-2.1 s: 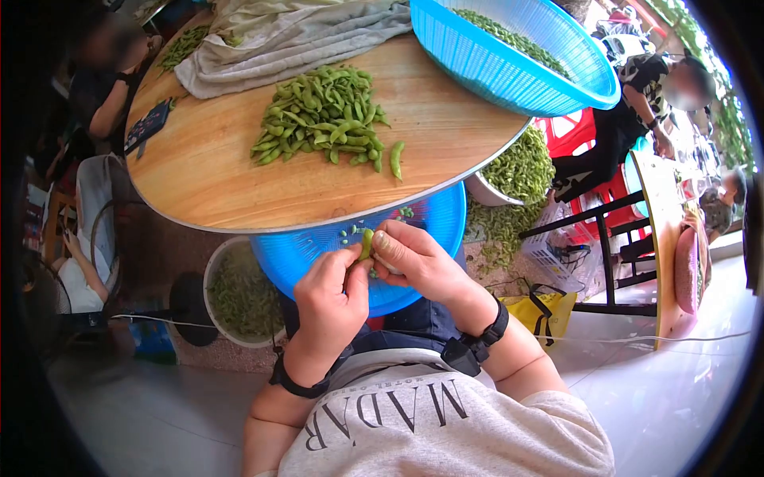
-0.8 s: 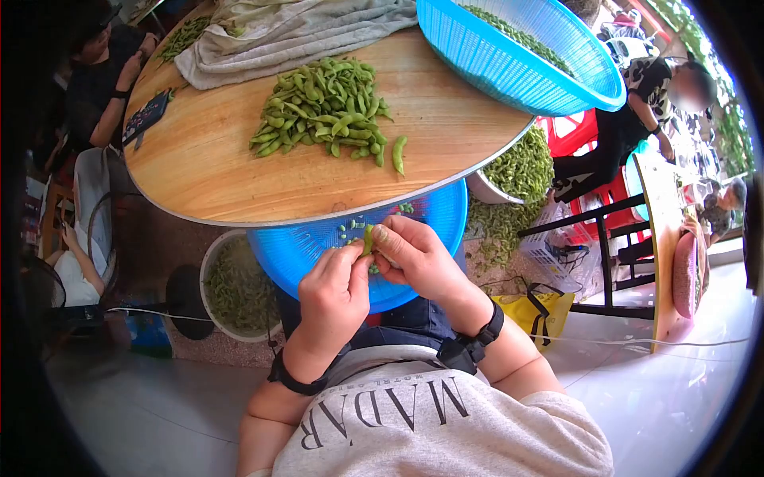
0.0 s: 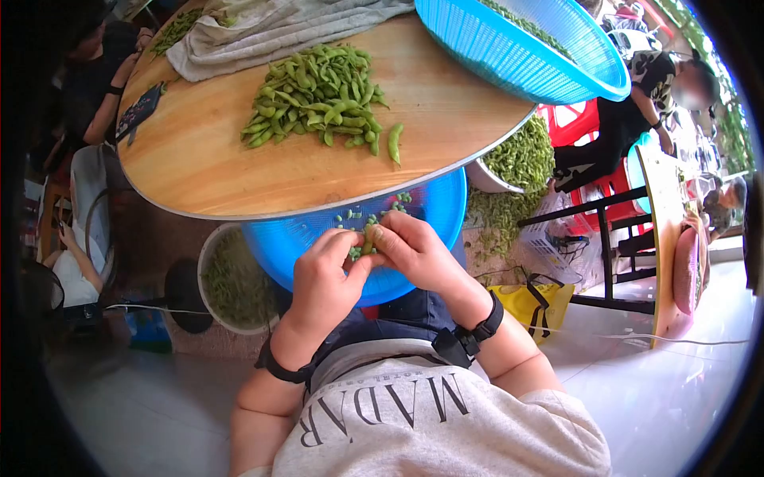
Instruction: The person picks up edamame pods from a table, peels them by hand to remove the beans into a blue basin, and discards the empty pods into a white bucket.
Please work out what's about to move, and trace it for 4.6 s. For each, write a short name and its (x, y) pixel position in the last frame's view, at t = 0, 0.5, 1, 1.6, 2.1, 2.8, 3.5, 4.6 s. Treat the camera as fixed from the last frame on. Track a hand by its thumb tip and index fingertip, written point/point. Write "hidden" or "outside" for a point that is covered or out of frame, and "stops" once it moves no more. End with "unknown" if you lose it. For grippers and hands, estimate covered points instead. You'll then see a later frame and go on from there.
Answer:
green edamame pod: (369, 238) (375, 252) (369, 243) (364, 237) (362, 237) (352, 252) (252, 238) hidden
green edamame pod: (394, 143) (394, 143) (394, 143) (394, 143) (394, 143) (394, 143) (394, 143) (350, 251)
left hand: (366, 249)/(363, 243) (375, 247)/(378, 255) (361, 241)/(363, 244) (363, 246)/(363, 246) (357, 250)/(359, 244) (342, 249)/(350, 253) (254, 249)/(251, 239) (350, 271)/(348, 250)
right hand: (373, 232)/(380, 245) (382, 250)/(389, 252) (379, 234)/(383, 235) (372, 243)/(374, 248) (366, 245)/(370, 253) (354, 262)/(360, 245) (397, 161)/(409, 153) (359, 240)/(360, 269)

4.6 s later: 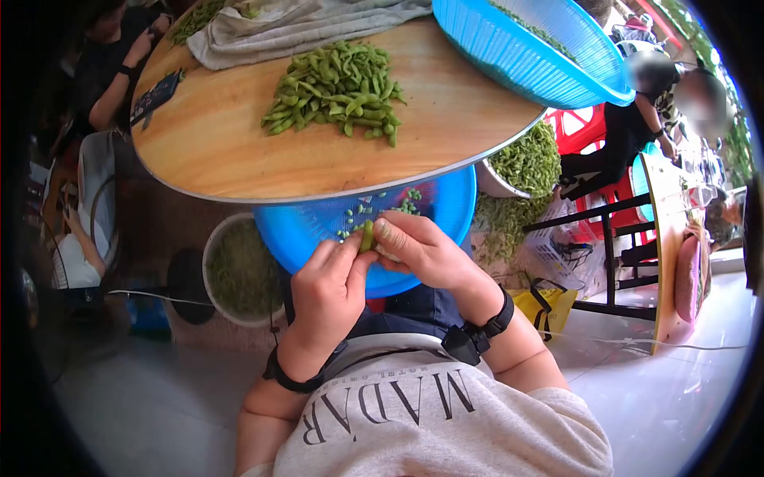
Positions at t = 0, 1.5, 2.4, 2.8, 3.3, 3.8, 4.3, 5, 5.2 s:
green edamame pod: (366, 236) (375, 240) (388, 235) (381, 228) (371, 235) hidden hidden hidden hidden
green edamame pod: hidden hidden hidden hidden hidden hidden (352, 171) (364, 187) (361, 195)
left hand: (367, 255)/(365, 234) (374, 246)/(378, 256) (366, 231)/(369, 242) (371, 242)/(379, 216) (372, 250)/(370, 219) (251, 260)/(247, 249) (341, 186)/(345, 170) (360, 202)/(353, 187) (360, 209)/(356, 193)
right hand: (378, 223)/(377, 252) (385, 249)/(385, 236) (394, 234)/(390, 225) (387, 246)/(385, 236) (382, 239)/(381, 238) (385, 108)/(388, 97) (374, 170)/(366, 160) (375, 167)/(369, 203) (368, 182)/(368, 209)

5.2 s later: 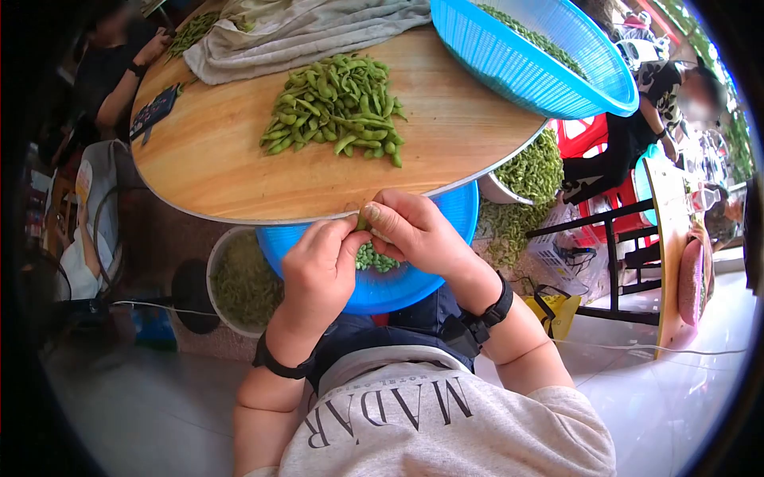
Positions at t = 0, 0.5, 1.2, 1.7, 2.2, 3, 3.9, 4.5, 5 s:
green edamame pod: (362, 221) (364, 226) (377, 230) (379, 236) (372, 224) (354, 253) (344, 268) (342, 261) (352, 268)
left hand: (361, 234)/(356, 219) (348, 220)/(360, 230) (369, 231)/(378, 232) (380, 236)/(383, 232) (381, 233)/(370, 212) (355, 243)/(354, 229) (354, 263)/(349, 255) (353, 261)/(351, 258) (358, 261)/(356, 256)
right hand: (369, 208)/(369, 233) (373, 227)/(379, 239) (387, 238)/(388, 226) (397, 232)/(391, 225) (397, 242)/(394, 233) (383, 252)/(380, 250) (366, 232)/(362, 267) stops

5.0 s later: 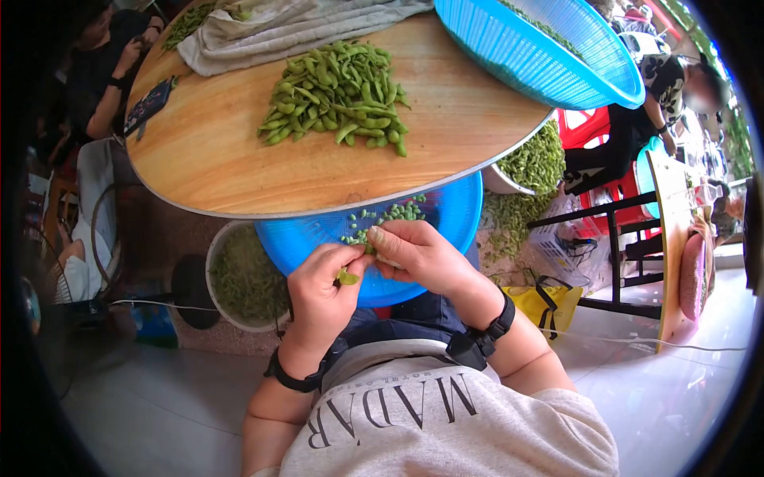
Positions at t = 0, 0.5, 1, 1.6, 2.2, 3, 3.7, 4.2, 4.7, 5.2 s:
green edamame pod: (356, 262) (349, 261) (328, 252) hidden hidden hidden hidden hidden hidden hidden
green edamame pod: (401, 147) (401, 147) (401, 147) (402, 147) (417, 228) (389, 247) (382, 246) (384, 256) hidden hidden
green edamame pod: hidden hidden hidden hidden (407, 124) (407, 124) (407, 124) (407, 124) (410, 122) (409, 224)
left hand: (362, 256)/(360, 250) (362, 251)/(358, 246) (356, 246)/(358, 250) (255, 273)/(233, 248) (407, 243)/(405, 225) (389, 262)/(388, 253) (367, 247)/(371, 250) (378, 259)/(380, 260) (269, 251)/(259, 226) (400, 238)/(397, 221)
right hand: (371, 231)/(371, 263) (369, 232)/(372, 255) (364, 265)/(373, 244) (404, 160)/(423, 155) (445, 208)/(442, 215) (395, 237)/(394, 257) (388, 265)/(395, 227) (393, 256)/(388, 245) (420, 132)/(430, 130) (447, 194)/(432, 208)

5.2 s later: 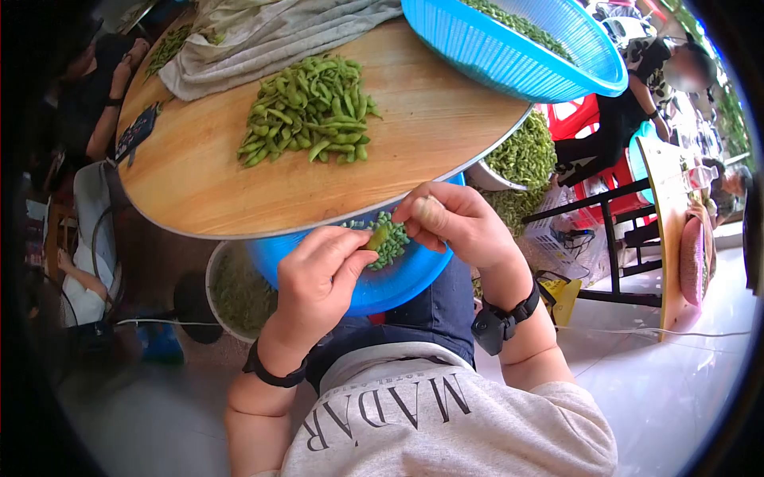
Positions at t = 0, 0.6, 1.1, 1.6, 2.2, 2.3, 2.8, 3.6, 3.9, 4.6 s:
green edamame pod: (377, 238) (361, 261) (358, 254) (357, 268) (355, 263) (356, 264) (358, 264) hidden hidden hidden
green edamame pod: hidden hidden hidden hidden hidden hidden hidden (301, 213) (309, 223) (338, 255)
left hand: (370, 252)/(365, 236) (355, 276)/(354, 262) (355, 267)/(357, 259) (346, 258)/(354, 264) (355, 272)/(353, 252) (353, 273)/(352, 253) (349, 263)/(347, 243) (286, 230)/(311, 224) (307, 237)/(319, 230) (335, 274)/(325, 266)
right hand: (412, 206)/(401, 220) (369, 247)/(366, 279) (362, 251)/(367, 266) (365, 269)/(372, 250) (367, 265)/(370, 256) (373, 258)/(371, 249) (368, 262)/(364, 253) (316, 231)/(307, 216) (341, 262)/(333, 240) (351, 238)/(350, 270)

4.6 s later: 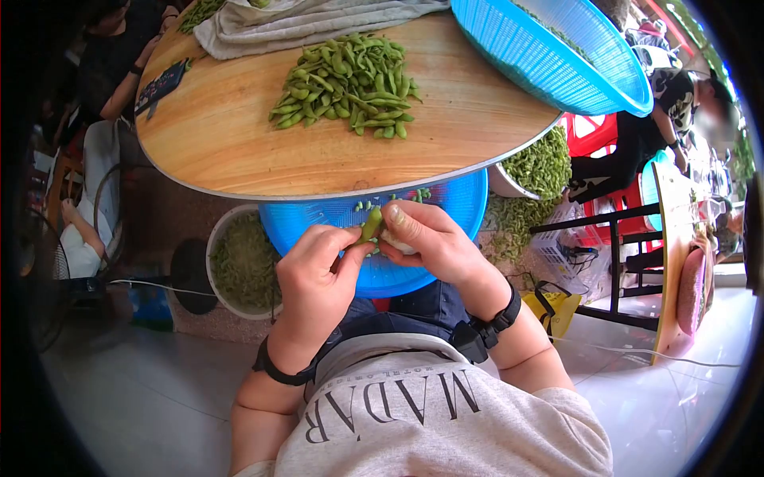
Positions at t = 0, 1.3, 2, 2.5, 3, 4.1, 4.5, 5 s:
green edamame pod: (371, 224) (386, 217) (379, 226) (367, 219) (393, 227) (396, 235) (390, 239) (388, 246)
left hand: (363, 245)/(356, 234) (379, 232)/(377, 224) (362, 211)/(373, 220) (365, 218)/(373, 220) (396, 232)/(391, 233) (394, 234)/(394, 244) (383, 234)/(386, 240) (385, 247)/(380, 244)
right hand: (391, 206)/(381, 241) (403, 212)/(394, 235) (388, 231)/(390, 235) (377, 228)/(384, 215) (404, 226)/(402, 216) (406, 229)/(402, 227) (401, 231)/(398, 229) (395, 238)/(394, 241)

